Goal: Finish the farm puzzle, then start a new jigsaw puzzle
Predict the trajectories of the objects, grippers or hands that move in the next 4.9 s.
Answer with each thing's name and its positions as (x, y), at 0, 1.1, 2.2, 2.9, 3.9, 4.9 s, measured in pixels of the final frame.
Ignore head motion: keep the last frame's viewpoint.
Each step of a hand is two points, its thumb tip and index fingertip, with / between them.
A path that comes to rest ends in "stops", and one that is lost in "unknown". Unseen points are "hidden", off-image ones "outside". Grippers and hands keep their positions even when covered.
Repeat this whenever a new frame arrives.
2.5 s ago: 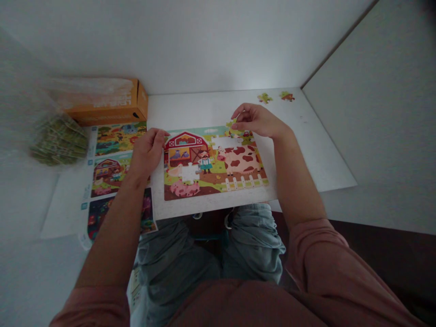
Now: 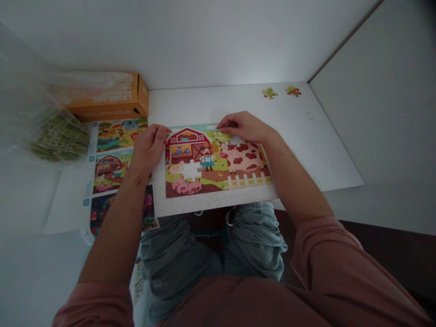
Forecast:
yellow-green jigsaw piece: (222, 137) (216, 146) (220, 140) hidden hidden hidden
light green jigsaw piece: (269, 93) (269, 93) (269, 93) (269, 93) (258, 106) (233, 127)
left hand: (167, 130)/(172, 133) outside (215, 136)/(206, 137) (219, 134)/(213, 133) (219, 128)/(214, 127) (230, 131)/(230, 129)
right hand: (226, 132)/(223, 130) (229, 143)/(224, 135) (234, 134)/(234, 128) (255, 109)/(254, 105) (273, 98)/(272, 94) (250, 122)/(251, 119)

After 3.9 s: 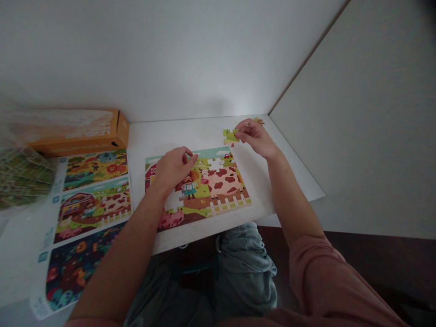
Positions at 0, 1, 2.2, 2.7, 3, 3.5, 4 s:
light green jigsaw piece: (231, 137) (212, 156) (215, 164) hidden hidden hidden hidden
brown and green jigsaw piece: (259, 122) (259, 122) (259, 122) (259, 122) (258, 122) (257, 122) (197, 152)
left hand: (197, 160)/(193, 158) (207, 163)/(207, 160) (211, 177)/(214, 174) (142, 129)/(152, 133) (116, 128)/(134, 131) (126, 129)/(141, 132) (182, 151)/(184, 149)
right hand: (239, 134)/(239, 130) (223, 154)/(225, 150) (228, 165)/(227, 162) (260, 129)/(265, 124) (257, 125)/(263, 124) (255, 128)/(262, 125) (201, 151)/(200, 140)

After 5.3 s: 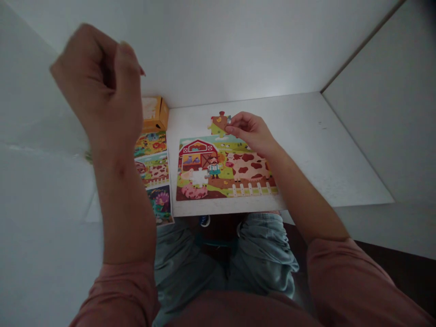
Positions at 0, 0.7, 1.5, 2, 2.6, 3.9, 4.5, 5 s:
brown and green jigsaw piece: (219, 124) (213, 124) (172, 184) (171, 185) (171, 185) hidden hidden hidden
left hand: (130, 73)/(138, 82) (178, 152)/(177, 147) (177, 157)/(176, 150) (184, 172)/(182, 151) (184, 176)/(183, 149) (185, 156)/(182, 146) (218, 188)/(212, 166) (225, 217)/(218, 185)
right hand: (233, 131)/(233, 127) (229, 129)/(229, 115) (199, 189)/(199, 173) (198, 188)/(196, 173) (199, 189)/(196, 176) (240, 188)/(239, 170) (285, 201)/(285, 178) (285, 205)/(281, 184)

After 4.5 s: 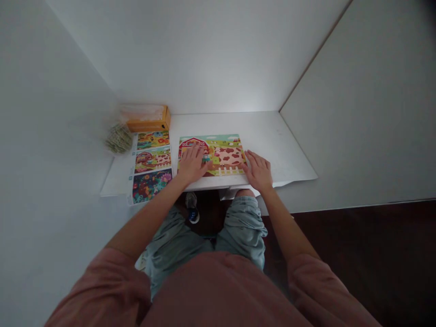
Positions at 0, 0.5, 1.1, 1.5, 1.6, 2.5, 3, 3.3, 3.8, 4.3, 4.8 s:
farm jigsaw puzzle: (212, 156) (212, 157) (211, 156) (210, 159) (210, 159) (210, 159) (210, 159) (210, 158) (217, 158) (248, 152) (266, 142)
left hand: (208, 161)/(205, 148) (213, 177)/(209, 159) (194, 176)/(188, 158) (172, 178)/(163, 162) stops
right hand: (248, 167)/(248, 153) (248, 169)/(246, 158) (221, 173)/(221, 158) (222, 174)/(221, 159) (225, 172)/(225, 158) (257, 174)/(262, 162) (256, 173)/(259, 161) (216, 168)/(219, 152) (211, 170)/(215, 154) (245, 162)/(248, 148) (265, 151)/(268, 139)

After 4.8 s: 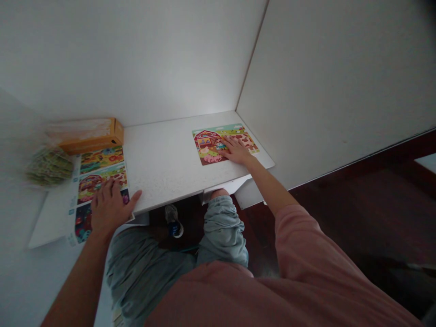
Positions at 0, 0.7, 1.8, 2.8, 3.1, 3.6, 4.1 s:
farm jigsaw puzzle: (224, 144) (220, 130) stops
clear plastic bag: (44, 161) (44, 161) (44, 161) (55, 159) (57, 156) (98, 168) (127, 173)
pile of green-backed jigsaw pieces: (50, 168) (50, 168) (50, 168) (60, 167) (59, 163) (104, 167) (136, 173)
left hand: (139, 195)/(120, 179) (139, 193)/(121, 177) (118, 198)/(108, 186) (65, 174)/(37, 182) (60, 173)/(41, 172) (95, 187)/(80, 173) (111, 173)/(111, 177)
right hand: (224, 152)/(225, 140) (219, 135)/(220, 126) (198, 176)/(196, 163) (197, 176)/(197, 164) (198, 175)/(198, 163) stops

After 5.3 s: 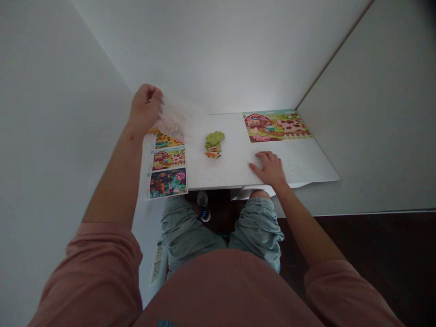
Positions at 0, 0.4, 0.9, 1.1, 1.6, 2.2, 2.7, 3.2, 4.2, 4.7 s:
clear plastic bag: (178, 120) (160, 152) (164, 156) (163, 154) (162, 150) stops
pile of green-backed jigsaw pieces: (214, 144) (212, 153) (212, 153) (212, 153) (213, 147) (214, 154) (212, 158) stops
blue and yellow jigsaw piece: hidden hidden hidden hidden hidden hidden (195, 135) (203, 144) (200, 128) (198, 132)
dark green jigsaw piece: hidden hidden hidden hidden hidden hidden (198, 124) (211, 133) (224, 123) (229, 124)
left hand: (156, 91)/(157, 94) (129, 152)/(129, 152) (156, 172)/(156, 162) (153, 168)/(152, 155) (224, 164)/(217, 143) (221, 144)/(215, 134) (197, 126)/(202, 129) (205, 134)/(210, 136) (200, 127)/(198, 123) (201, 139)/(198, 128)
right hand: (256, 165)/(258, 155) (254, 167)/(256, 156) (252, 167)/(253, 157) (252, 167)/(253, 156) (253, 166)/(254, 156) (254, 164)/(255, 154) (254, 164)/(254, 154) (232, 151)/(236, 136) (230, 121)/(232, 117) (228, 126)/(231, 121)

